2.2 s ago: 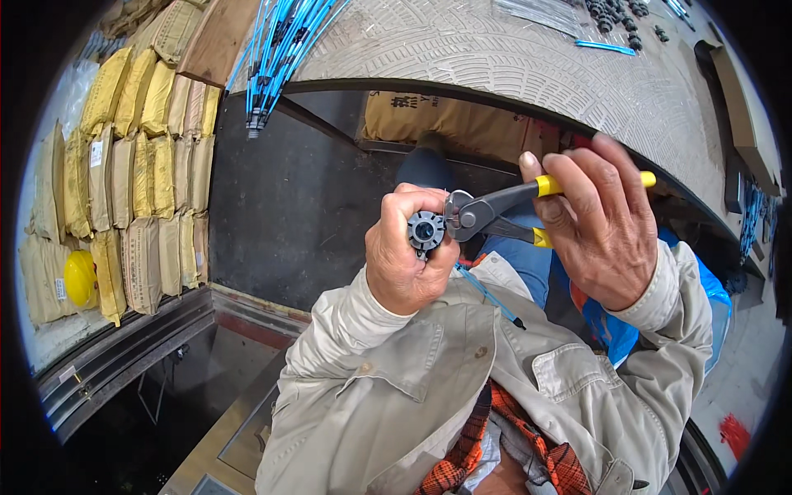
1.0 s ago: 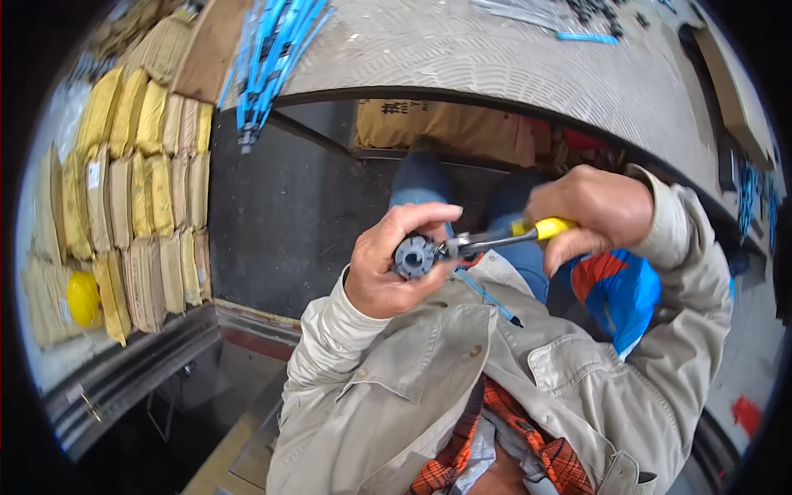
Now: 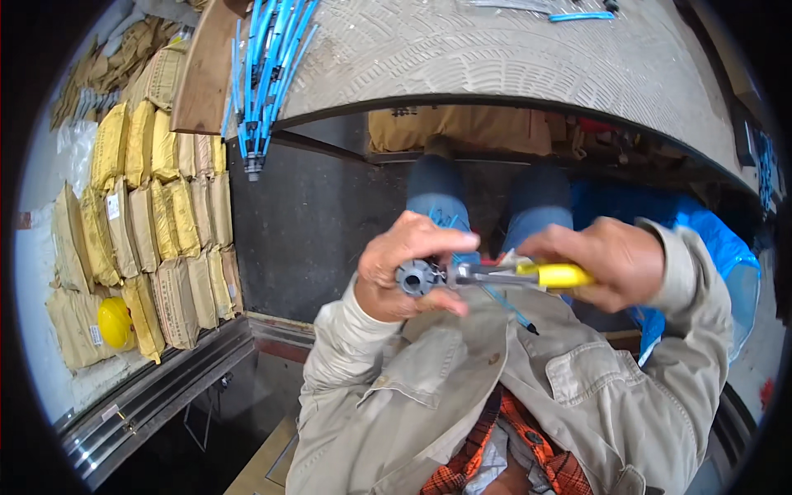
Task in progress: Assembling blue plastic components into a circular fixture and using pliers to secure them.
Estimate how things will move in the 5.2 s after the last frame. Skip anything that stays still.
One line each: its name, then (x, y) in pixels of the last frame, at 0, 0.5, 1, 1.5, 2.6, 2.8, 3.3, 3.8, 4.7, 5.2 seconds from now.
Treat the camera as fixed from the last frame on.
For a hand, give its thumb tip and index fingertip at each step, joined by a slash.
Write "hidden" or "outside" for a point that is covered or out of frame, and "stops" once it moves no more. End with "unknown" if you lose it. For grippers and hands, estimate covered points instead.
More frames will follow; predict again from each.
yellow-handled pliers: (520, 275) (508, 225) (521, 238) (495, 289) (446, 181) (468, 170) (466, 214) (484, 224) (475, 216) (494, 271)
blue umbrella rib assembly: (428, 267) (426, 257) (431, 263) (421, 256) (427, 250) (402, 240) (388, 226) (383, 258) (390, 264) (405, 282)
left hand: (470, 321)/(467, 251) (481, 297)/(457, 227) (479, 302)/(462, 226) (444, 329)/(466, 216) (466, 291)/(380, 185) (420, 229)/(380, 181) (389, 228)/(352, 185) (394, 257)/(357, 223) (425, 256)/(405, 241) (451, 312)/(427, 254)
right hand: (552, 253)/(535, 223) (541, 220)/(523, 195) (549, 248)/(536, 230) (529, 301)/(541, 326) (441, 230)/(426, 210) (465, 209)/(451, 186) (442, 251)/(438, 222) (458, 261)/(449, 244) (460, 183)/(446, 185) (552, 302)/(522, 273)

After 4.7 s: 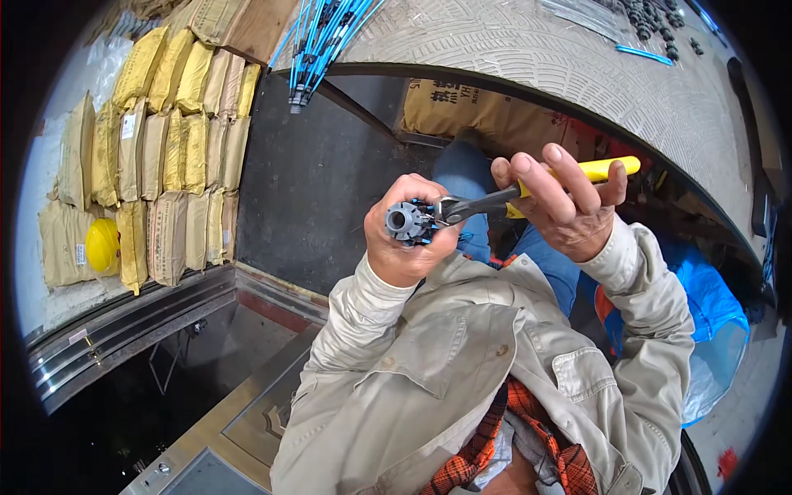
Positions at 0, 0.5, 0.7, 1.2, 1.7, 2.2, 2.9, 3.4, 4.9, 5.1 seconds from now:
yellow-handled pliers: (517, 197) (528, 256) (520, 259) (529, 268) (522, 259) (524, 224) (536, 233) (487, 236) (611, 85) (611, 85)
blue umbrella rib assembly: (421, 225) (433, 246) (427, 242) (434, 242) (427, 240) (433, 235) (432, 236) (439, 223) (437, 229) (444, 247)
left hand: (456, 226)/(443, 205) (473, 288)/(462, 223) (468, 299)/(467, 227) (473, 296)/(483, 229) (467, 298)/(471, 226) (488, 279)/(465, 208) (460, 280)/(443, 210) (449, 274)/(438, 198) (345, 201)/(368, 184) (386, 224)/(407, 183)
right hand: (506, 164)/(500, 157) (572, 297)/(547, 264) (565, 302)/(545, 259) (569, 320)/(541, 257) (572, 284)/(551, 240) (560, 229)/(565, 206) (557, 268)/(560, 234) (500, 244)/(503, 231) (460, 245)/(438, 194) (456, 274)/(448, 231)

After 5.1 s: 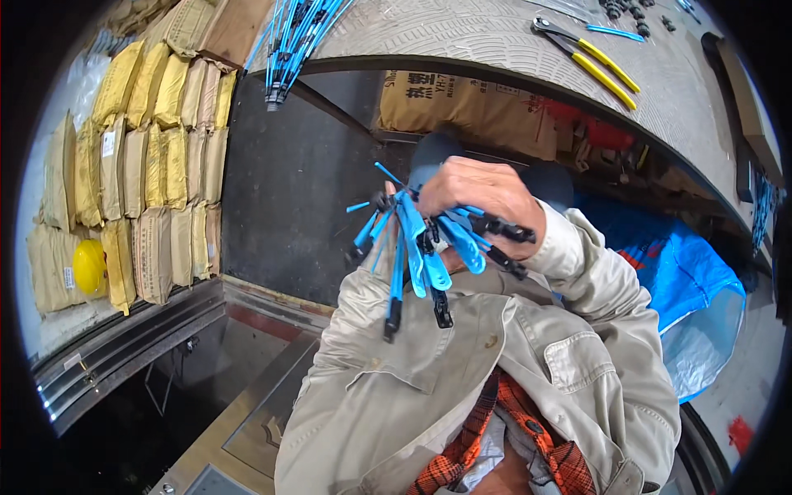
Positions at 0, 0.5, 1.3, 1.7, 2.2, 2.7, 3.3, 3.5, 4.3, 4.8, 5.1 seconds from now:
blue umbrella rib assembly: (427, 238) (451, 237) (461, 265) (455, 263) (460, 253) (458, 258) (458, 257) (459, 261) (457, 264) (454, 223) (441, 208)
left hand: (367, 220)/(385, 178) (443, 231)/(433, 193) (450, 250)/(450, 259) (447, 249)/(450, 257) (451, 245)/(455, 256) (453, 265)/(453, 263) (444, 247)/(454, 259) (448, 249)/(458, 262) (466, 272)/(451, 267) (445, 244)/(447, 220) (428, 222)/(434, 196)
right hand: (441, 261)/(429, 219) (455, 241)/(459, 217) (467, 281)/(474, 258) (480, 271)/(488, 262) (468, 219)/(473, 219) (471, 271)/(473, 238) (473, 265)/(480, 240) (467, 270)/(475, 254) (473, 263)/(479, 254) (468, 240)/(458, 200) (571, 56)/(536, 14)

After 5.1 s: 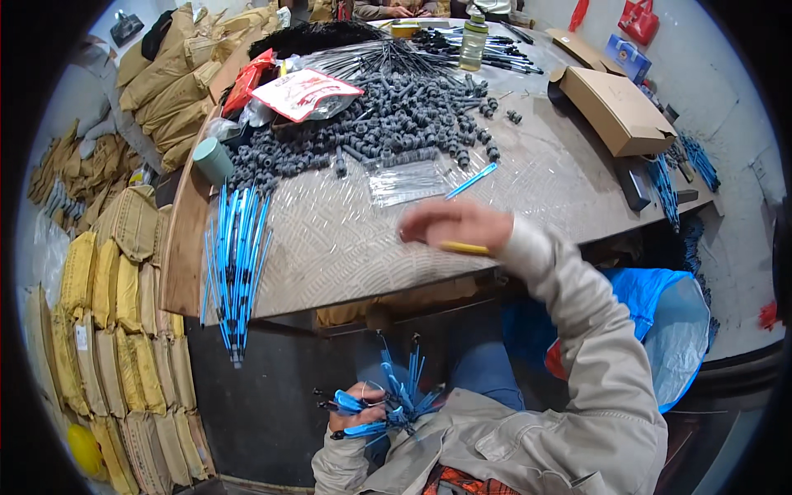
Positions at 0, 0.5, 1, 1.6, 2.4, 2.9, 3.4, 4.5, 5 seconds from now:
blue umbrella rib assembly: (390, 402) (392, 401) (420, 400) (422, 427) (424, 430) (421, 432) (411, 427) (421, 447) (419, 448)
gray plastic runner tube with notched hub: hidden (476, 87) (425, 302) (416, 413) (419, 420) (420, 422) (404, 417) (425, 437) (421, 441)
left hand: (384, 416)/(382, 395) (386, 412)/(384, 392) (416, 412)/(414, 392) (420, 435)/(413, 414) (428, 430)/(410, 420) (422, 439)/(405, 426) (408, 428)/(396, 416) (404, 453)/(406, 442) (413, 455)/(399, 442)
right hand: (438, 253)/(404, 224) (479, 108)/(470, 106) (435, 291)/(406, 235) (447, 401)/(403, 368) (430, 426)/(423, 412) (425, 418)/(415, 415) (425, 431)/(409, 411) (435, 449)/(425, 433) (431, 454)/(423, 437)

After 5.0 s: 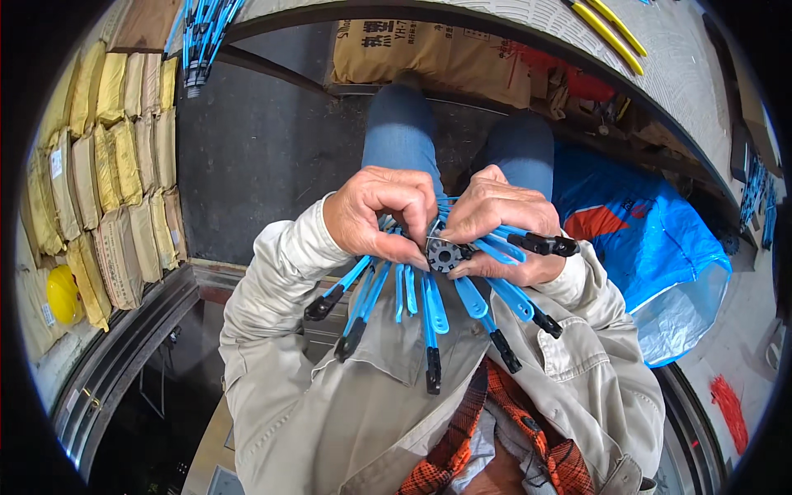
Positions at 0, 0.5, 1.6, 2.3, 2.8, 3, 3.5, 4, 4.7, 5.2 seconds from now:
yellow-handled pliers: (596, 21) (596, 21) (596, 21) (596, 21) (596, 21) (596, 21) (596, 21) (596, 21) (580, 1) (572, 163)
blue umbrella rib assembly: (437, 266) (440, 245) (442, 180) (423, 229) (420, 233) (420, 233) (430, 228) (431, 257) (440, 221) (430, 216)
gray plastic runner tube with notched hub: (444, 255) (435, 238) (445, 184) (417, 224) (414, 231) (414, 234) (428, 230) (426, 253) (433, 224) (426, 216)
left hand: (423, 273)/(408, 244) (415, 239)/(415, 220) (443, 214)/(440, 168) (434, 247)/(433, 206) (448, 250)/(437, 216) (449, 248)/(436, 218) (455, 229)/(444, 211) (448, 242)/(444, 227) (466, 225)/(459, 205) (461, 222)/(459, 198)
right hand: (451, 282)/(454, 250) (451, 262)/(451, 224) (440, 218)/(464, 185) (467, 241)/(461, 226) (435, 246)/(441, 239) (438, 242)/(448, 238) (461, 228)/(473, 220) (490, 213)/(463, 207) (574, 8)/outside (567, 134)/(576, 115)

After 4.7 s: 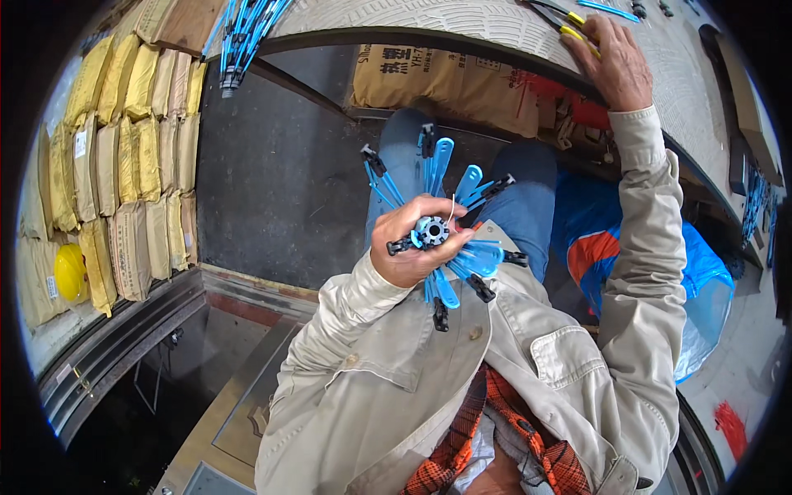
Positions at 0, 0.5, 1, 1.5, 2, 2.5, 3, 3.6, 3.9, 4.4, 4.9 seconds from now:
yellow-handled pliers: (569, 27) (551, 168) (527, 197) (514, 199) (514, 199) (515, 213) (520, 259) (525, 242) (516, 262) (504, 227) (510, 249)
blue umbrella rib assembly: (438, 229) (430, 224) (433, 225) (429, 218) (431, 217) (433, 223) (441, 244) (445, 232) (440, 245) (432, 234) (438, 236)
left hand: (463, 234)/(456, 215) (458, 231)/(456, 207) (455, 236)/(462, 207) (451, 232)/(457, 199) (449, 232)/(457, 197) (453, 241)/(457, 196) (469, 288)/(479, 222) (465, 283)/(480, 222) (461, 291)/(479, 236) (472, 271)/(461, 213) (466, 281)/(462, 222)
right hand: (568, 35)/(587, 25) (555, 149)/(561, 130) (523, 147)/(518, 146) (515, 174)/(510, 166) (516, 173)/(510, 164) (527, 207)/(525, 194) (544, 291)/(533, 261) (538, 278)/(531, 234) (543, 279)/(531, 236) (525, 242)/(521, 213) (525, 274)/(524, 259)

